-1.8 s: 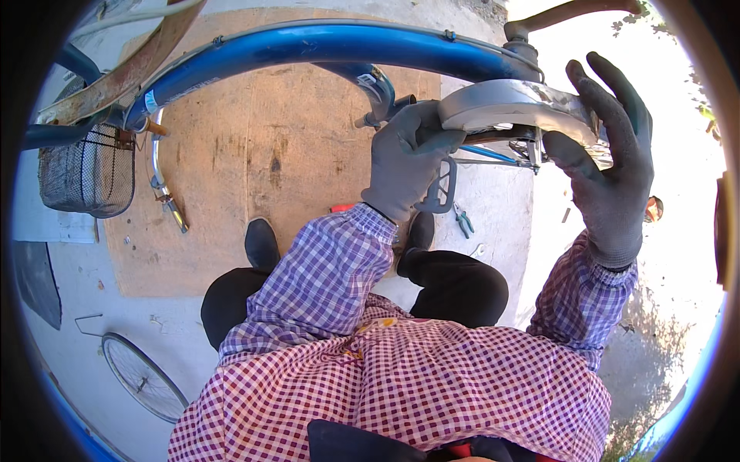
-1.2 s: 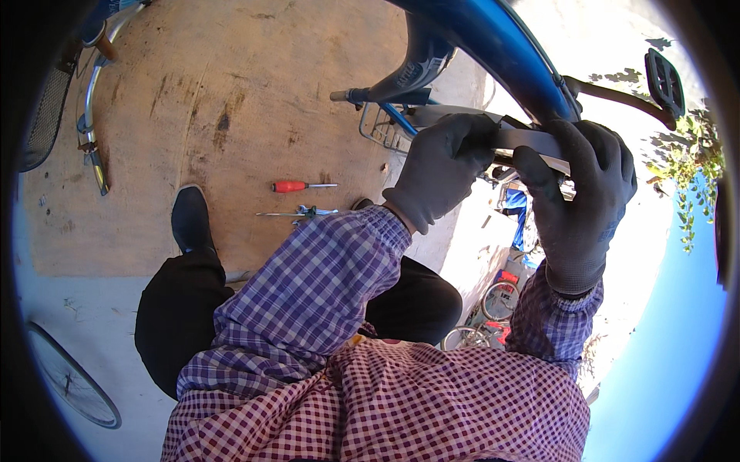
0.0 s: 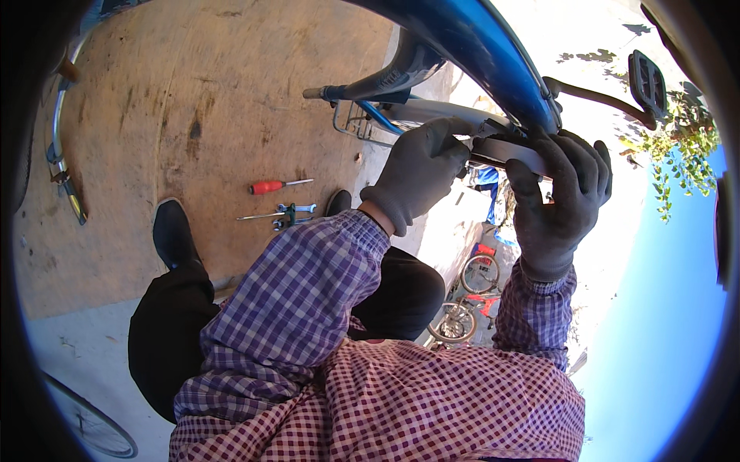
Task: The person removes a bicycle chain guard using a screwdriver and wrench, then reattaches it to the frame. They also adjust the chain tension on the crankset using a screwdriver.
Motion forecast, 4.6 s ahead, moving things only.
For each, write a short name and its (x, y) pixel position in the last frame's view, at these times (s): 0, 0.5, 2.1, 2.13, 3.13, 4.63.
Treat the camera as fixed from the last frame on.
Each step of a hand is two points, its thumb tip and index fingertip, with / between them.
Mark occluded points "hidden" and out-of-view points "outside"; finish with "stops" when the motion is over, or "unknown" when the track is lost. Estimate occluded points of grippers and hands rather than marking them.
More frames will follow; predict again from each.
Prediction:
grey metal chain guard: (510, 152) (507, 162) (536, 211) (537, 211) (494, 189) (485, 173)
left hand: (468, 151)/(473, 132) (480, 150)/(472, 132) (470, 175)/(497, 155) (471, 174)/(495, 152) (427, 162)/(446, 135) (426, 124)/(438, 116)
right hand: (507, 160)/(536, 137) (512, 169)/(543, 146) (554, 226)/(581, 191) (554, 227)/(582, 193) (519, 208)/(560, 171) (530, 194)/(564, 171)

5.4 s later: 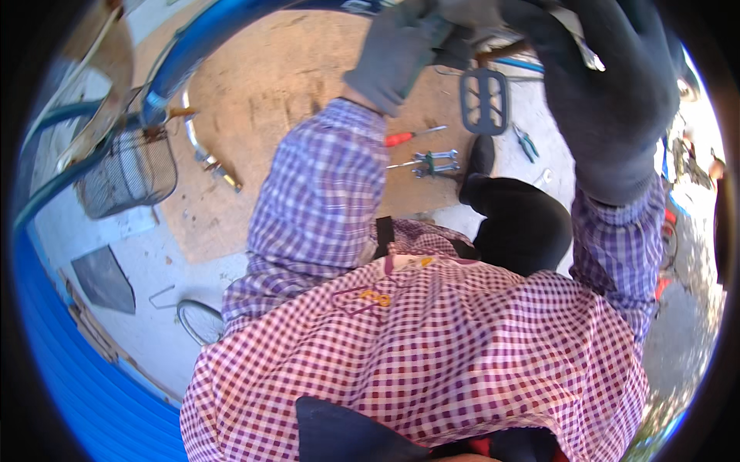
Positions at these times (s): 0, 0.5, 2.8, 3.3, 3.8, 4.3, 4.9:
grey metal chain guard: (476, 16) outside hidden (560, 70) (487, 57) (565, 40) (601, 63)
red-handled screwdriver: (410, 135) hidden (411, 144) (404, 141) (344, 96) (388, 95) (439, 73)
left hand: (451, 19)/(452, 6) (478, 19)/(482, 6) (401, 153)/(389, 138) (395, 150)/(390, 143) (335, 115)/(332, 101) (382, 118)/(383, 91) (425, 94)/(430, 65)
right hand: (542, 17)/outside (564, 9)/outside unknown

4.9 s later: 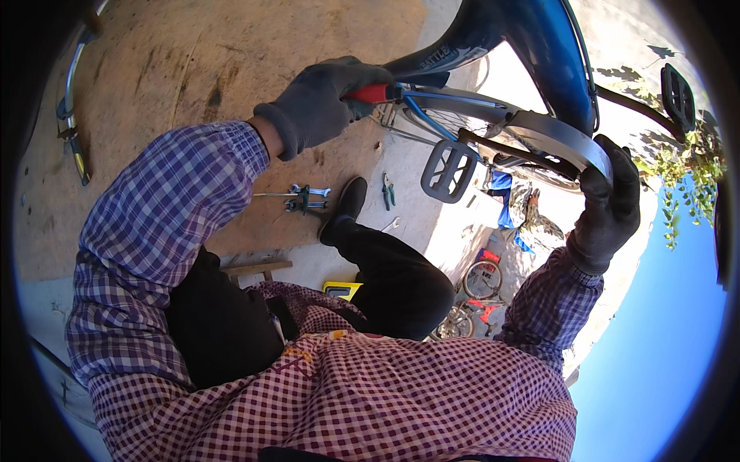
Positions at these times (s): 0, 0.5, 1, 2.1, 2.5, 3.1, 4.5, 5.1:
grey metal chain guard: (561, 136) (562, 137) (564, 133) (567, 140) (573, 146) (576, 154) (577, 169) (574, 166)
red-handled screwdriver: (395, 92) (398, 92) (396, 92) (398, 62) (404, 70) (408, 73) (412, 85) (403, 101)
left hand: (364, 107)/(386, 82) (365, 105)/(388, 78) (365, 107)/(390, 80) (366, 27)/(365, 36) (363, 46)/(363, 51) (356, 48)/(360, 52) (366, 50)/(366, 57) (378, 114)/(392, 95)
right hand: (590, 171)/(605, 144) (590, 173)/(607, 145) (591, 173)/(611, 144) (595, 176)/(618, 148) (598, 186)/(623, 156) (600, 196)/(628, 168) (600, 214)/(631, 188) (598, 211)/(629, 186)

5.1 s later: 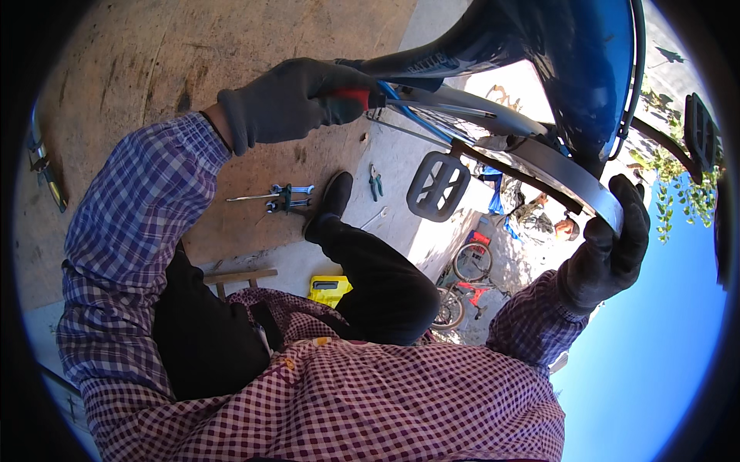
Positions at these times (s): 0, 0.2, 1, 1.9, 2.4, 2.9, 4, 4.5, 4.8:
grey metal chain guard: (569, 172) (570, 173) (567, 166) (567, 166) (568, 164) (566, 165) (537, 152) (536, 162) (539, 164)
red-handled screwdriver: (377, 100) (368, 113) (475, 119) (494, 112) (495, 108) (485, 110) (477, 114) (450, 118) (466, 127)
left hand: (349, 116)/(365, 94) (356, 133)/(361, 114) (493, 145)/(495, 123) (497, 134)/(487, 128) (494, 129)/(483, 127) (492, 132)/(501, 127) (495, 140)/(503, 116) (478, 139)/(480, 127) (484, 147)/(482, 141)
right hand: (594, 223)/(628, 195) (595, 223)/(630, 194) (589, 210)/(623, 183) (591, 211)/(626, 184) (591, 212)/(628, 182) (592, 213)/(628, 182) (550, 176)/(579, 135) (541, 171)/(572, 136) (540, 171)/(574, 142)

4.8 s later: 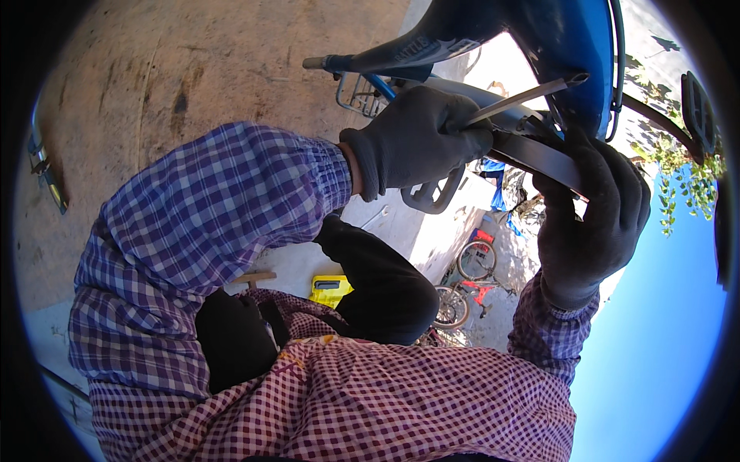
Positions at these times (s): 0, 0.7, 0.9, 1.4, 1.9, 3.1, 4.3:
red-handled screwdriver: (465, 122) (490, 110) (489, 111) (484, 116) (461, 128) (491, 151) (476, 116)
left hand: (483, 143)/(481, 136) (488, 138)/(484, 128) (496, 142)/(493, 129) (486, 139)/(489, 132) (480, 151)/(488, 131) (478, 151)/(505, 124) (481, 142)/(491, 126)

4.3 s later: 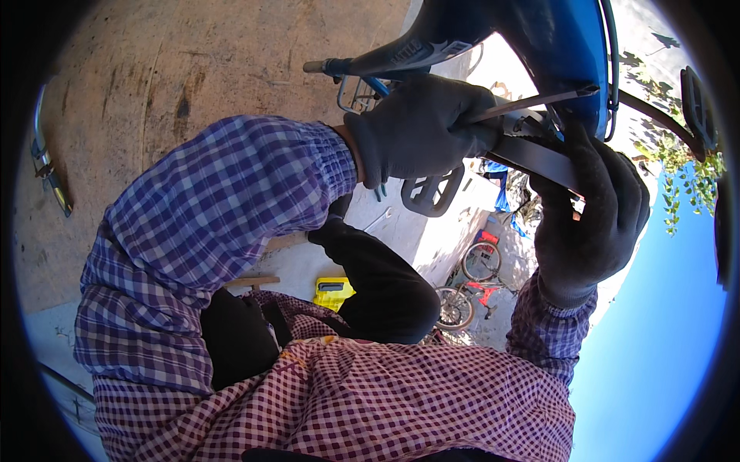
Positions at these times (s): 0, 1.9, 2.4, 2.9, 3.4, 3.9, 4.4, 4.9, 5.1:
grey metal chain guard: (536, 159) hidden hidden (544, 119) stops
red-handled screwdriver: (469, 119) (206, 156) (195, 170) (192, 171) (192, 179) (190, 189) (185, 189) (180, 187) (183, 169)
green T-handle socket wrench: hidden (264, 199) (264, 199) (264, 199) (264, 199) (264, 199) (264, 199) (259, 201) (270, 186)
left hand: (475, 144)/(485, 128) (191, 168)/(201, 153) (182, 175)/(190, 164) (176, 179)/(184, 166) (180, 187)/(189, 177) (180, 195)/(185, 187) (176, 195)/(181, 186) (173, 197)/(176, 186) (186, 182)/(187, 166)

